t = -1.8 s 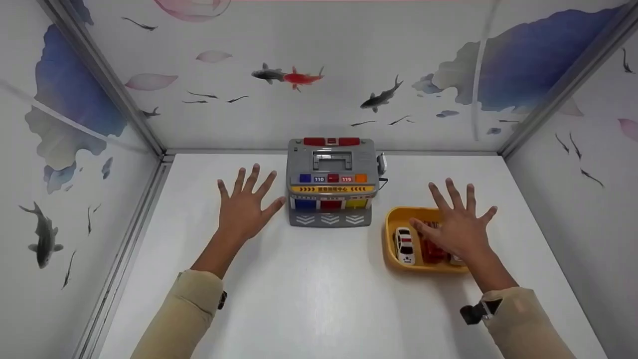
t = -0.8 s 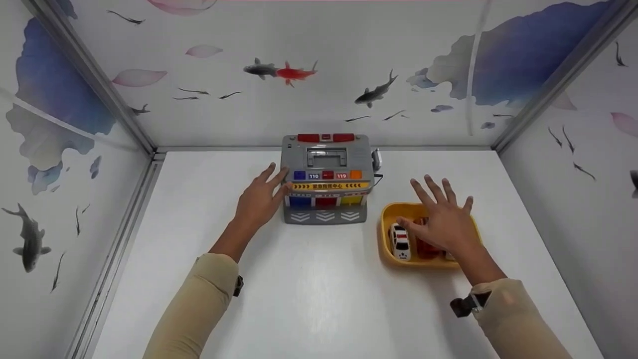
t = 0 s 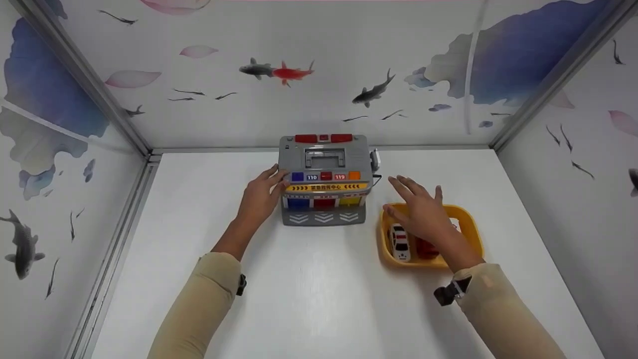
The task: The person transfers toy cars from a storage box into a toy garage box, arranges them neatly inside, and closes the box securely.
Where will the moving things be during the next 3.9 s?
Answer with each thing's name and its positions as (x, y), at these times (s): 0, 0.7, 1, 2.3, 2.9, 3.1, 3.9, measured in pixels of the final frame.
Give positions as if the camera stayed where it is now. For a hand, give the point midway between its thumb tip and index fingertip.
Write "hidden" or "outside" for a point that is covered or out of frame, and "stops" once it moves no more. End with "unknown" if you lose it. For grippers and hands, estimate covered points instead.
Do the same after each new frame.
white toy ambulance: (454, 226) (454, 226) (454, 226) (454, 226) (454, 226) (454, 226) (451, 243)
right hand: (391, 194) (366, 188) (363, 186) (367, 182) (367, 184) (371, 186) (436, 217)

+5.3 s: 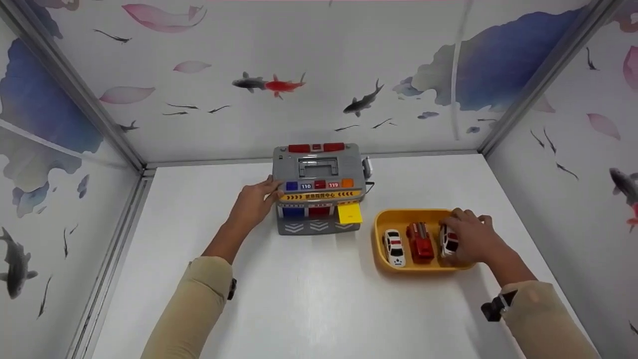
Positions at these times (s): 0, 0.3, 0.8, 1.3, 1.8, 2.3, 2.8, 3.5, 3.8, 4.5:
white toy ambulance: (449, 241) (444, 235) (415, 236) (389, 240) (375, 248) (370, 255) (357, 263) (346, 247) (345, 246) (345, 241)
right hand: (444, 242) (438, 236) (408, 233) (383, 241) (367, 249) (365, 255) (353, 266) (348, 251) (348, 244) (348, 243)

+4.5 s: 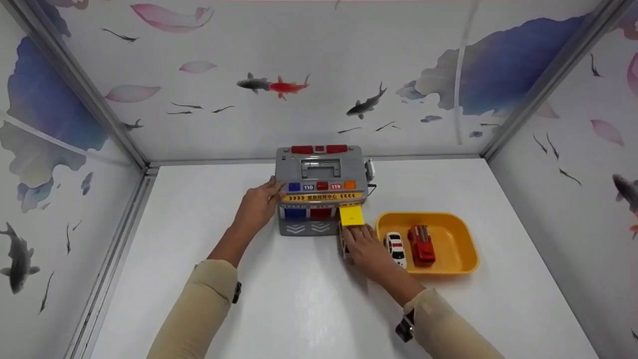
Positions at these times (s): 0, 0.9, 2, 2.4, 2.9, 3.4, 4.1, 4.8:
right hand: (349, 245) (351, 246) (345, 246) (341, 242) (339, 238) (340, 234) (345, 240) (350, 249)

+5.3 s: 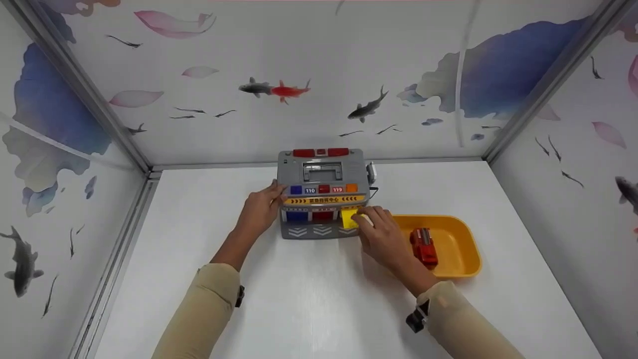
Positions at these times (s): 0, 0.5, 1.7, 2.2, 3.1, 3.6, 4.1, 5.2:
right hand: (357, 222) (353, 209) (350, 202) (349, 199) (349, 200) (349, 202) (342, 204) (328, 204)

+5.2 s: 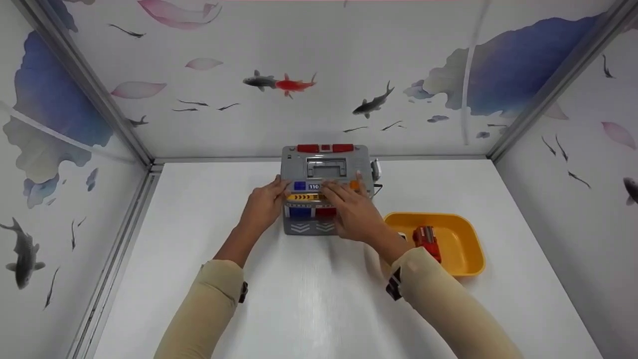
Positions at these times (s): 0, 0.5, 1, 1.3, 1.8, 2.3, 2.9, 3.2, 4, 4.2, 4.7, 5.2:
red toy fire truck: (427, 243) (427, 243) (427, 243) (427, 243) (427, 243) (427, 243) (427, 248) (427, 247) (421, 241) (410, 240) (388, 243) (367, 245)
right hand: (332, 201) (333, 204) (337, 210) (350, 217) (388, 223) (417, 238) (423, 249) (425, 248) (416, 239) (406, 238) (384, 241) (363, 245)

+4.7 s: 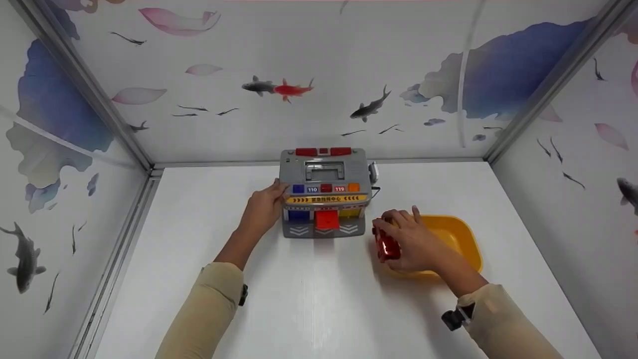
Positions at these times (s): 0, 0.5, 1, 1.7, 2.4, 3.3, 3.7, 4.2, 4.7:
red toy fire truck: (386, 244) (365, 247) (350, 253) (333, 251) (326, 246) (322, 241) (322, 237) (321, 235) hidden
right hand: (382, 243) (361, 247) (348, 255) (332, 251) (325, 249) (326, 241) (325, 236) stops

